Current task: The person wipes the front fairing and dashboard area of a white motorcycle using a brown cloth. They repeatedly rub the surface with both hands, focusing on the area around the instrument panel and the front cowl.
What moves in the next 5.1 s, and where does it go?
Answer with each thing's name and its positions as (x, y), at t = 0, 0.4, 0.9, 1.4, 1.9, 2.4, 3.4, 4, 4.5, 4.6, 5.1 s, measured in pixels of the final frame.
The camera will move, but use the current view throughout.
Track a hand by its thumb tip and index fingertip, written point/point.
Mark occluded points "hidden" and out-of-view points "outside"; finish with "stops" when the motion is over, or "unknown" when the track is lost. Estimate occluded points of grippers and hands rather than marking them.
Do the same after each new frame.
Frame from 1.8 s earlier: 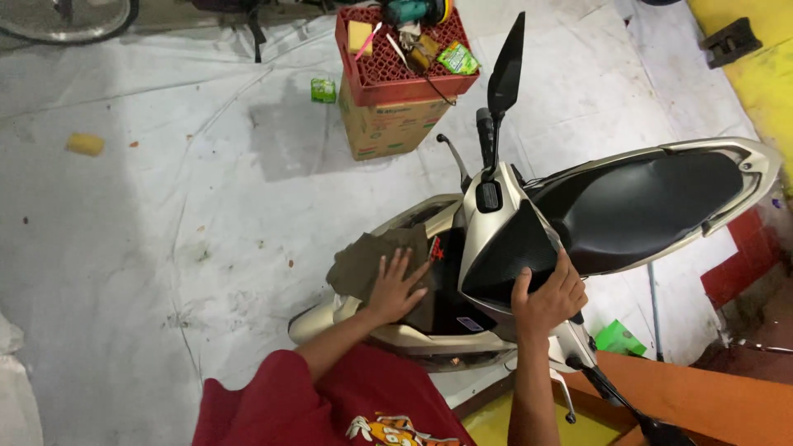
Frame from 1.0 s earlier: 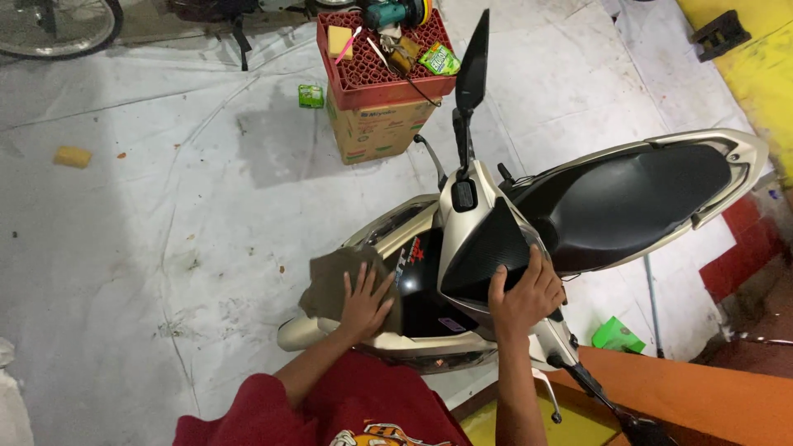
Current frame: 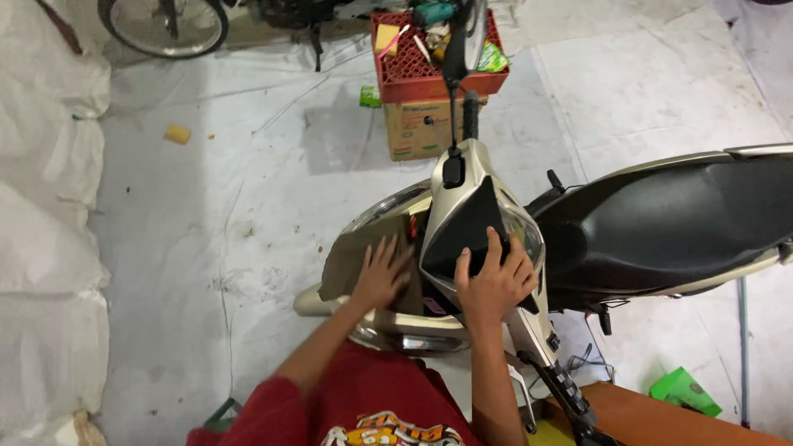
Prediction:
brown cloth: (369, 263) (376, 249) (375, 236) (376, 263) (383, 234) (362, 269) (365, 295) (344, 283) (371, 276) (363, 271) (351, 278)
left hand: (411, 278)/(414, 250) (426, 272)/(428, 241) (421, 247)/(430, 224) (400, 320)/(418, 309) (429, 258)/(438, 237) (404, 278)/(408, 252) (386, 275)/(370, 257) (369, 282)/(356, 259) (423, 298)/(427, 269) (410, 298)/(414, 266) (385, 271)/(374, 243)

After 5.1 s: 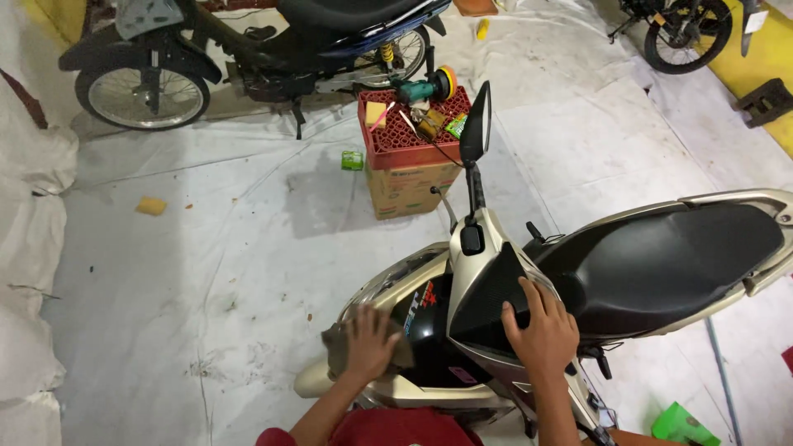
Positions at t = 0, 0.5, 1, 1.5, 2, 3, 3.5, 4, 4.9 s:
brown cloth: (365, 343) (388, 324) (380, 341) (382, 333) (404, 333) (382, 344) (386, 347) (410, 345) (378, 352)
left hand: (400, 333)/(385, 303) (449, 338)/(442, 301) (417, 317)/(405, 299) (423, 345)/(419, 317) (464, 371)/(468, 347) (427, 346)/(416, 316) (429, 349)/(419, 318) (468, 369)/(461, 337) (422, 348)/(405, 318)
right hand: (509, 301)/(524, 277) (503, 302)/(521, 277) (508, 298)/(523, 276) (512, 298)/(528, 276) (512, 300)/(527, 278) (471, 249)/(468, 227) (460, 245)/(453, 225) (464, 239)/(457, 227) (463, 240)/(456, 227)

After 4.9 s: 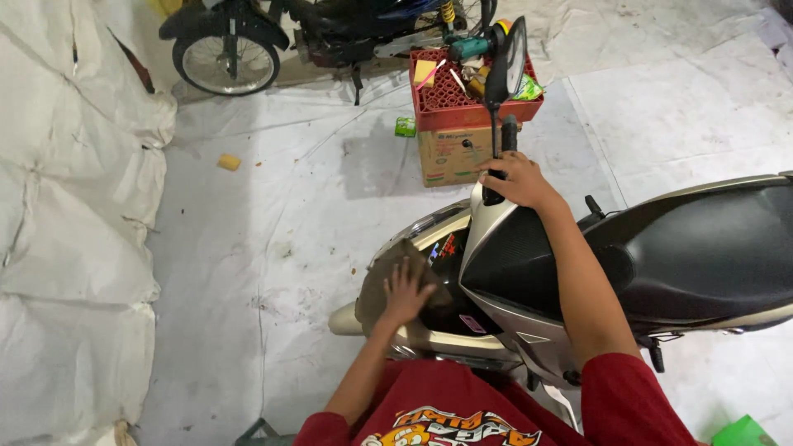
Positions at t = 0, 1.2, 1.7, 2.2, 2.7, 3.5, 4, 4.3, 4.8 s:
brown cloth: (396, 287) (412, 295) (397, 305) (403, 282) (411, 298) (399, 275) (413, 270) (392, 268) (393, 270)
left hand: (438, 289)/(426, 260) (464, 313)/(470, 288) (439, 315)/(414, 278) (457, 287)/(437, 250) (458, 305)/(442, 272) (446, 299)/(430, 253) (471, 309)/(464, 268) (437, 279)/(421, 248) (439, 280)/(426, 248)

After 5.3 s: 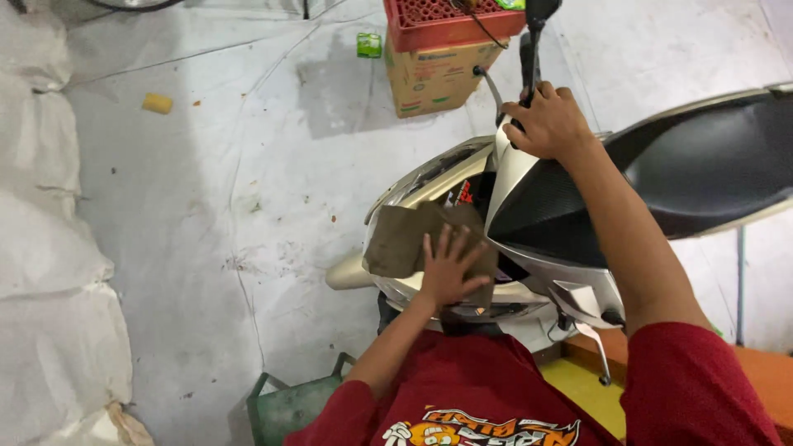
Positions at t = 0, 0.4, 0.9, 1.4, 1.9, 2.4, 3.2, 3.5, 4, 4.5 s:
brown cloth: (428, 251) (388, 236) (408, 249) (418, 227) (440, 230) (418, 223) (416, 221) (427, 223) (425, 214) (391, 239)
left hand: (487, 278)/(484, 240) (418, 237)/(404, 213) (449, 239)/(425, 213) (457, 239)/(448, 206) (497, 257)/(490, 223) (463, 225)/(444, 194) (460, 220)/(441, 191) (469, 236)/(453, 200) (472, 223)/(462, 186) (423, 231)/(396, 213)

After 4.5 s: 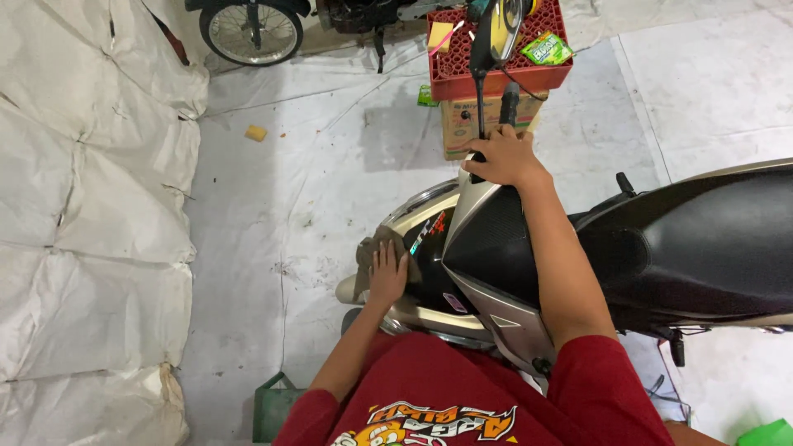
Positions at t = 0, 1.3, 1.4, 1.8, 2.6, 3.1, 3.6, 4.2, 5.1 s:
brown cloth: (380, 260) (387, 246) (380, 248) (391, 261) (384, 254) (397, 270) (383, 277) (382, 270) (407, 270)
left hand: (409, 256)/(391, 238) (425, 253)/(414, 224) (416, 249)/(400, 223) (448, 296)/(438, 249) (438, 267)/(421, 224) (451, 289)/(433, 243) (425, 285)/(400, 254) (412, 265)/(404, 243) (457, 316)/(456, 272)

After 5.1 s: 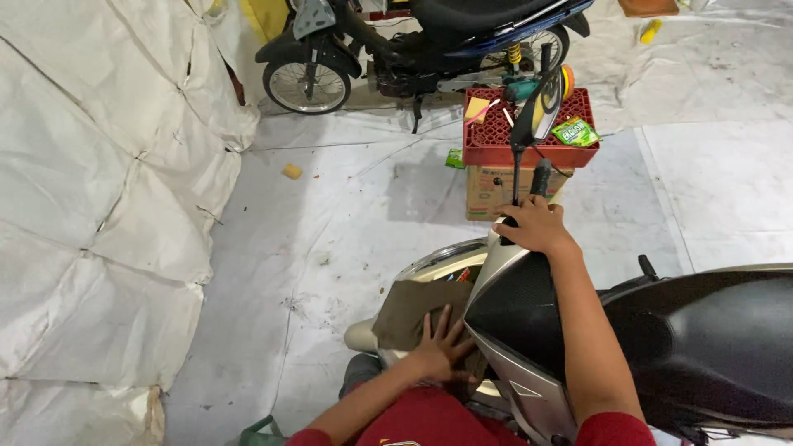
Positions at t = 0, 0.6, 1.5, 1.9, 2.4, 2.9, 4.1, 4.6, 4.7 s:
brown cloth: (428, 322) (414, 329) (408, 302) (392, 319) (391, 295) (422, 311) (397, 319) (387, 319) (399, 322)
left hand: (474, 377)/(476, 331) (476, 358)/(463, 321) (458, 323)/(457, 297) (437, 336)/(424, 309) (435, 296)/(434, 277) (470, 330)/(468, 303) (449, 344)/(434, 315) (431, 325)/(414, 308) (450, 346)/(436, 321)

